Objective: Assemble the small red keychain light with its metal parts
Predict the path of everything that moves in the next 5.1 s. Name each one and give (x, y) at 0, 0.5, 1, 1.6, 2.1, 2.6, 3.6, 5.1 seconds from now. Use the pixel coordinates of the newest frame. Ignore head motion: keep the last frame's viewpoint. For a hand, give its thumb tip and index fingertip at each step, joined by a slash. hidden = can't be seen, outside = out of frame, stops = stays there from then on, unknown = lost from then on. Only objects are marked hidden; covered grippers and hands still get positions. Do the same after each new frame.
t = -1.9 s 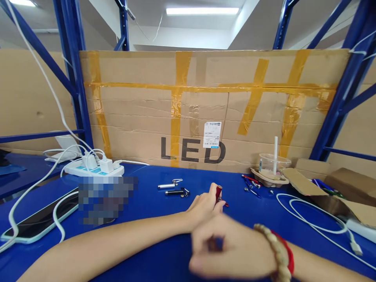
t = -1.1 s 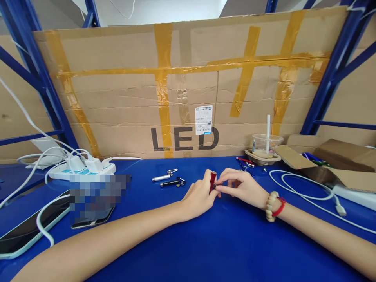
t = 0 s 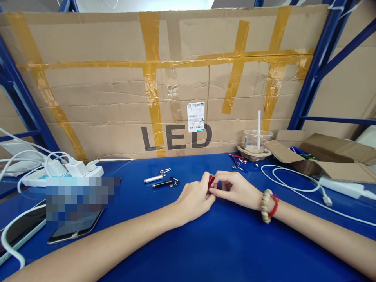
small silver metal cap: hidden hidden hidden hidden hidden (216, 168) hidden (219, 183)
left hand: (212, 193)/(212, 186) (211, 194)/(212, 188) (212, 194)/(213, 188) (212, 194)/(213, 188) (212, 194)/(213, 188) (218, 182)/(212, 189) (215, 180)/(218, 173) (218, 186)/(219, 191)
right hand: (211, 190)/(213, 191) (212, 190)/(214, 191) (212, 190)/(214, 191) (212, 190)/(214, 191) (213, 191)/(214, 192) (219, 170)/(216, 171) (219, 174)/(223, 181) (219, 185)/(226, 187)

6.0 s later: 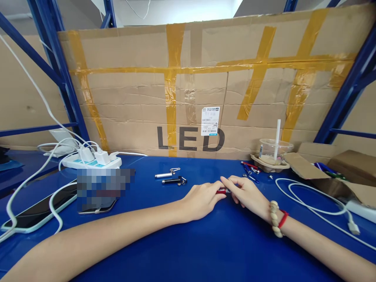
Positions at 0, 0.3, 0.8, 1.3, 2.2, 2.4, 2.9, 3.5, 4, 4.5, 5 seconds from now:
small red keychain light body: (221, 191) (220, 191) (218, 186) (214, 181) (215, 185) (215, 186) (216, 187) stops
small silver metal cap: (227, 190) (227, 188) (224, 184) (229, 209) hidden hidden hidden hidden hidden hidden hidden
left hand: (225, 194)/(225, 191) (225, 193)/(227, 189) (222, 189)/(223, 184) (219, 183)/(219, 181) (220, 186)/(220, 184) (221, 186)/(221, 184) (222, 188)/(222, 186) stops
right hand: (221, 177)/(229, 194) (222, 176)/(233, 192) (221, 177)/(229, 188) (221, 177)/(221, 184) (216, 198)/(218, 200) (218, 197)/(220, 199) (221, 193)/(218, 194) (222, 193)/(219, 194) (223, 193)/(220, 192) (222, 193)/(220, 193) (221, 194)/(219, 195)

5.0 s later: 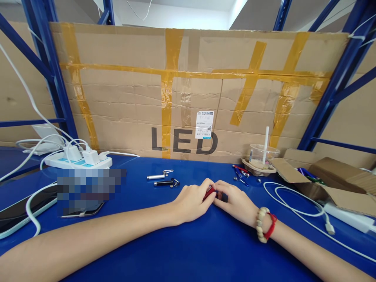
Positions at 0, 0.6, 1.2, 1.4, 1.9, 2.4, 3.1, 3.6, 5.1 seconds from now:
small red keychain light body: (209, 193) (209, 192) (210, 189) (206, 184) (210, 189) (212, 189) (212, 191) (210, 190) (209, 185)
small silver metal cap: hidden hidden (217, 190) (215, 185) (220, 180) (219, 179) (213, 185) (212, 186) (215, 183)
left hand: (214, 192)/(214, 190) (215, 192)/(214, 190) (213, 189)/(213, 189) (210, 188)/(210, 183) (212, 190)/(212, 193) (215, 190)/(214, 193) (214, 192)/(210, 194) (213, 192)/(210, 194) (212, 187)/(215, 186)
right hand: (213, 197)/(211, 198) (212, 196)/(209, 198) (214, 192)/(217, 192) (213, 188)/(212, 185) (217, 182)/(215, 178) (222, 179)/(213, 175) (215, 185)/(210, 182) (214, 185)/(210, 177) (217, 185)/(213, 181)

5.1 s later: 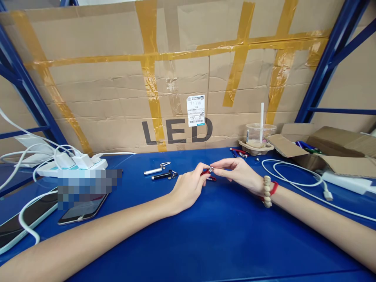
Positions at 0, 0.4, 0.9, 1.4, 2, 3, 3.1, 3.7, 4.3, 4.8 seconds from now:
small red keychain light body: (205, 172) (209, 177) (209, 174) (210, 177) (208, 176) (208, 175) (208, 175) (210, 177) (210, 172) (211, 178)
small silver metal cap: (210, 169) (213, 175) (214, 175) (216, 175) (214, 175) (214, 173) (214, 173) (214, 173) (215, 173) (216, 178)
left hand: (208, 173)/(211, 172) (211, 178)/(211, 179) (211, 177)/(217, 176) (212, 178)/(210, 181) (210, 178)/(208, 182) (211, 177)/(210, 178) (212, 177)/(212, 177) (212, 180)/(221, 173) (209, 175)/(214, 178) (213, 179)/(216, 183)
right hand: (213, 171)/(209, 167) (215, 177)/(216, 177) (218, 178)/(217, 176) (218, 179)/(218, 178) (212, 178)/(216, 180) (213, 176)/(215, 176) (214, 176)/(216, 176) (213, 179)/(220, 182) (218, 173)/(212, 171) (221, 175)/(218, 179)

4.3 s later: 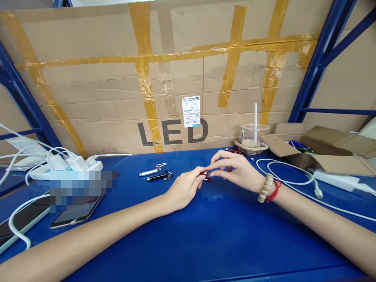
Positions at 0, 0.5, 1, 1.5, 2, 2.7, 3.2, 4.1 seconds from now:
small red keychain light body: (204, 173) (205, 178) (204, 181) (202, 180) (198, 177) (199, 175) (199, 174) (201, 179)
left hand: (203, 175)/(208, 179) (207, 180)/(210, 184) (206, 182)/(207, 184) (204, 184)/(206, 181) (201, 180)/(202, 181) (202, 177)/(203, 177) (202, 175)/(203, 176) (205, 181)/(208, 180)
right hand: (212, 174)/(206, 171) (214, 175)/(212, 179) (213, 180)/(215, 184) (208, 179)/(217, 185) (204, 178)/(212, 182) (206, 175)/(211, 178) (206, 174)/(207, 175) (206, 179)/(213, 184)

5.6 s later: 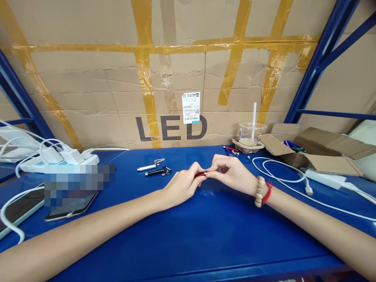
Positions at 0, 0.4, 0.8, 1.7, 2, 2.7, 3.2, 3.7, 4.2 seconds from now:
left hand: (205, 176)/(203, 177) (203, 178)/(207, 171) (202, 174)/(205, 174) stops

